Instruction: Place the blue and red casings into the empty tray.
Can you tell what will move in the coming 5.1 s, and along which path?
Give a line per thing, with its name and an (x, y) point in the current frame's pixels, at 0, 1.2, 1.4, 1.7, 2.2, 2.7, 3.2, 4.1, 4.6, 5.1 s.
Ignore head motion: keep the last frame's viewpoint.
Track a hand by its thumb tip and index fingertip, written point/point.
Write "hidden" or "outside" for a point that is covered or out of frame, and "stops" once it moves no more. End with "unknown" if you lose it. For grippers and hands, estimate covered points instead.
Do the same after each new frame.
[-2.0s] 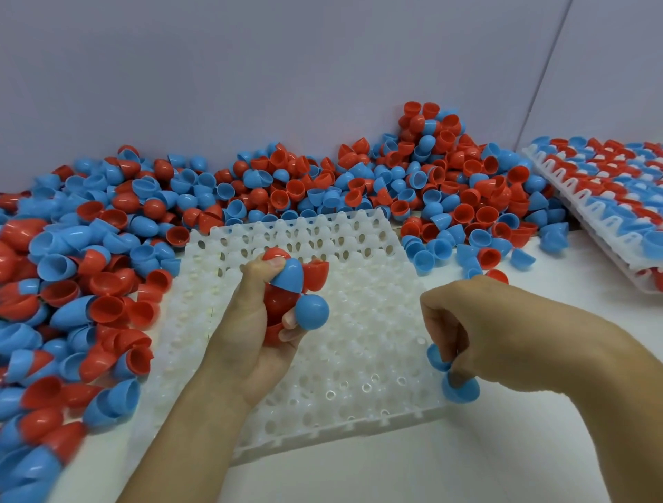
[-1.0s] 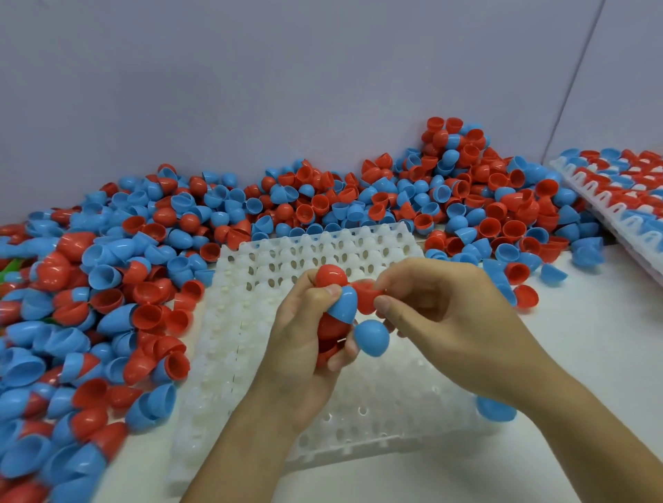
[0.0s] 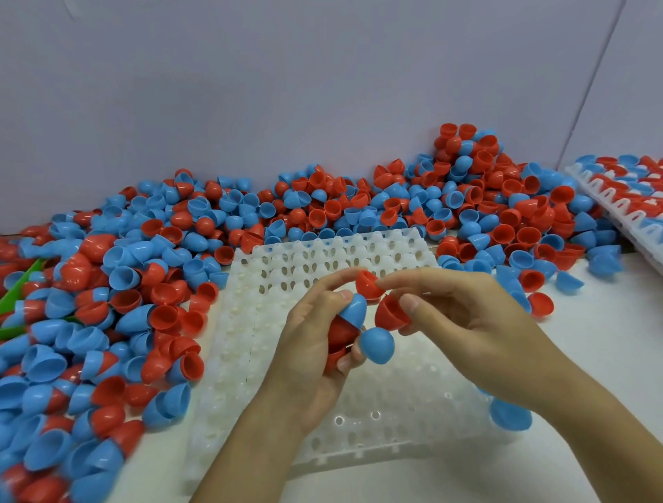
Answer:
red hinged casing: (381, 300) (459, 407) (453, 416) stops
blue hinged casing: (365, 329) (343, 320) (344, 314) (345, 292) (356, 279) (376, 294) (388, 330) (421, 411) stops
red hinged casing: hidden hidden hidden hidden hidden hidden hidden (325, 332) (309, 327) (317, 302)
left hand: (355, 296)/(374, 276) (334, 285)/(347, 270) (337, 281)/(347, 272) (331, 274)/(333, 276) (344, 284)/(356, 285) (375, 299)/(386, 297) (379, 305)/(393, 307) (348, 293)/(365, 285) (329, 286)/(352, 281) (314, 275)/(335, 277)
right hand: (396, 298)/(370, 287) (443, 393)/(422, 360) (362, 338)/(354, 298) (350, 308)/(350, 274) (373, 281)/(381, 242) (384, 298)/(373, 280) (385, 322)/(383, 315) (423, 410)/(406, 382) (370, 357)/(360, 324) (329, 303)/(327, 293)

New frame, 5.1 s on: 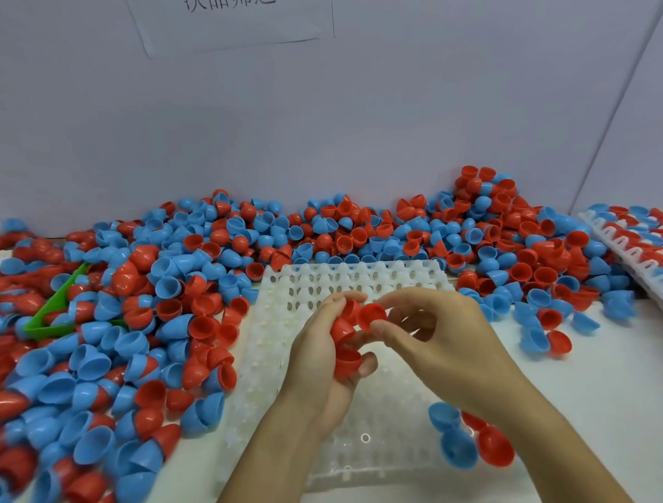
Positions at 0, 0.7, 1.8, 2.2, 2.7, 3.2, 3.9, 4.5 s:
red hinged casing: (359, 324) (383, 345) (414, 436) (413, 436) (419, 435) stops
red hinged casing: (347, 363) (347, 332) (344, 342) (351, 330) (365, 308) (393, 312) (405, 331) (376, 440)
left hand: (350, 299)/(371, 302) (376, 315)/(379, 312) (341, 312)/(365, 300) (352, 313)/(364, 305) (377, 308)/(368, 280) (389, 326)/(384, 297) (347, 306)/(352, 291) (332, 308)/(344, 296)
right hand: (367, 325)/(368, 316) (379, 354)/(364, 323) (415, 428)/(408, 414) (414, 414)/(405, 406) (385, 292)/(378, 306) (395, 308)/(391, 296) (405, 331)/(392, 313) (378, 421)/(368, 406)

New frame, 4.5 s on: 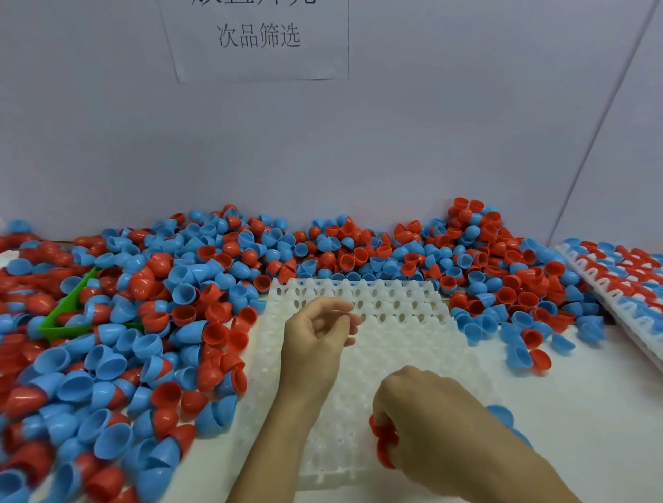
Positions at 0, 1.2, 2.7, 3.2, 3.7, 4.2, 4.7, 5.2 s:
red hinged casing: (383, 440) (403, 471) (400, 428) (401, 427) (398, 437) (398, 438) (409, 444) (394, 430)
left hand: (341, 320)/(354, 308) (470, 391)/(469, 373) (418, 467)/(395, 461) (413, 451)/(401, 444) (401, 438)/(399, 424) (397, 426)/(398, 430) (424, 454)/(412, 441) (400, 477)/(395, 478)
right hand: (384, 424)/(373, 411) (463, 320)/(451, 315) (407, 442)/(403, 428) (409, 430)/(403, 417) (451, 394)/(456, 391) (450, 385)/(454, 383) (450, 377)/(451, 372) (443, 380)/(441, 374)

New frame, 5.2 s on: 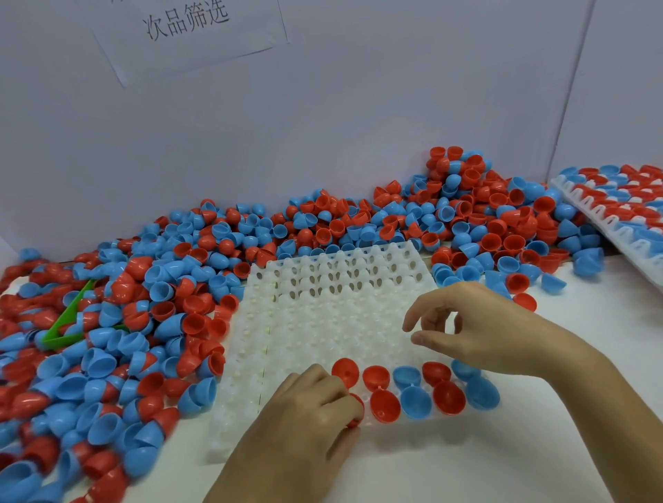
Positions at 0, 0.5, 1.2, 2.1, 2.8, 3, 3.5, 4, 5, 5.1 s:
bunch of red and blue casings: hidden hidden hidden (322, 211) (322, 208) (317, 207) (282, 199) (237, 193) (191, 290) (195, 291)
left hand: (360, 434)/(356, 436) (370, 420)/(365, 426) (363, 406)/(351, 405) (347, 235)/(340, 199) (329, 230)/(334, 192) (329, 223)/(330, 194) (289, 190)/(280, 175) (242, 181)/(243, 183) (187, 279)/(201, 261) (192, 277)/(204, 257)
right hand: (404, 337)/(399, 332) (343, 374)/(334, 379) (344, 376)/(332, 368) (468, 272)/(460, 263) (465, 280)/(457, 269) (466, 277)/(461, 263) (463, 275)/(457, 262) (464, 278)/(454, 264) (184, 347)/(185, 303) (217, 326)/(209, 307)

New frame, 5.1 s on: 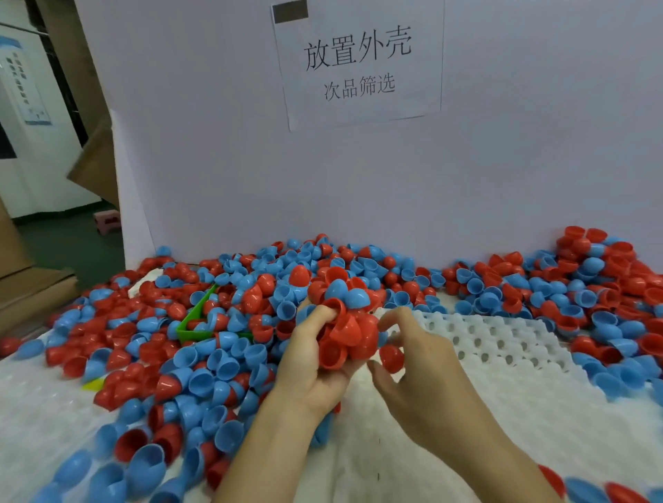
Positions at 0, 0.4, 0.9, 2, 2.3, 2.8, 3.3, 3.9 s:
bunch of red and blue casings: (342, 319) (343, 332) (339, 338) (333, 338) (274, 312) (249, 310) (252, 327) hidden
red hinged casing: hidden hidden hidden (383, 345) (382, 350) (378, 353) (378, 356) (378, 360)
left hand: (344, 305)/(347, 288) (345, 321)/(350, 305) (341, 326)/(351, 320) (342, 324)/(347, 318) (287, 299)/(275, 280) (269, 308)/(234, 277) (270, 359)/(279, 314) (282, 328)/(287, 275)
right hand: (361, 361)/(370, 340) (396, 349)/(390, 338) (387, 346)/(398, 364) (391, 351)/(379, 336) (380, 353)/(380, 348) (376, 355)/(378, 346) (379, 361)/(374, 348) (386, 360)/(377, 343)

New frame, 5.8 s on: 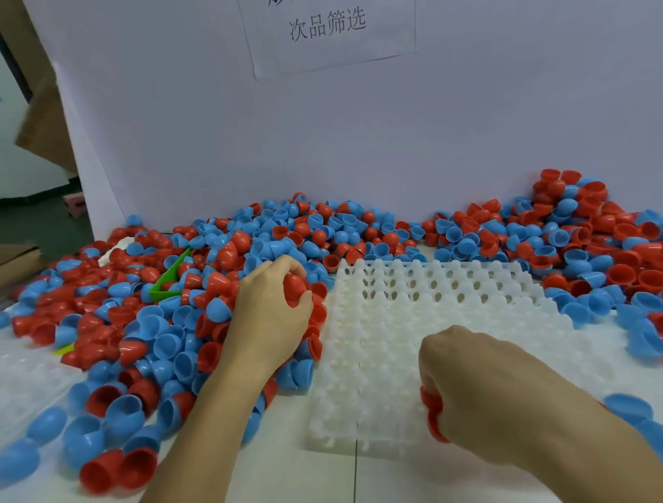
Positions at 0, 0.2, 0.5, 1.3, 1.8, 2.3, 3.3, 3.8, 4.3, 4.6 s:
red plastic casing: (295, 289) (295, 288) (297, 288) (285, 190) hidden hidden hidden hidden hidden hidden
bunch of red and blue casings: hidden hidden hidden (236, 310) (238, 313) (228, 262) (227, 276) (222, 272) (239, 273) (232, 274)
red hinged casing: hidden hidden hidden hidden hidden hidden (315, 303) (317, 292) (401, 380) (395, 412)
left hand: (305, 285)/(307, 274) (308, 286)/(308, 273) (311, 283)/(307, 270) (296, 209)/(291, 159) (276, 318)/(273, 274) (240, 244)/(235, 235) (236, 252)/(253, 258) (231, 251)/(247, 258) (251, 252)/(265, 260) (243, 250)/(259, 255)

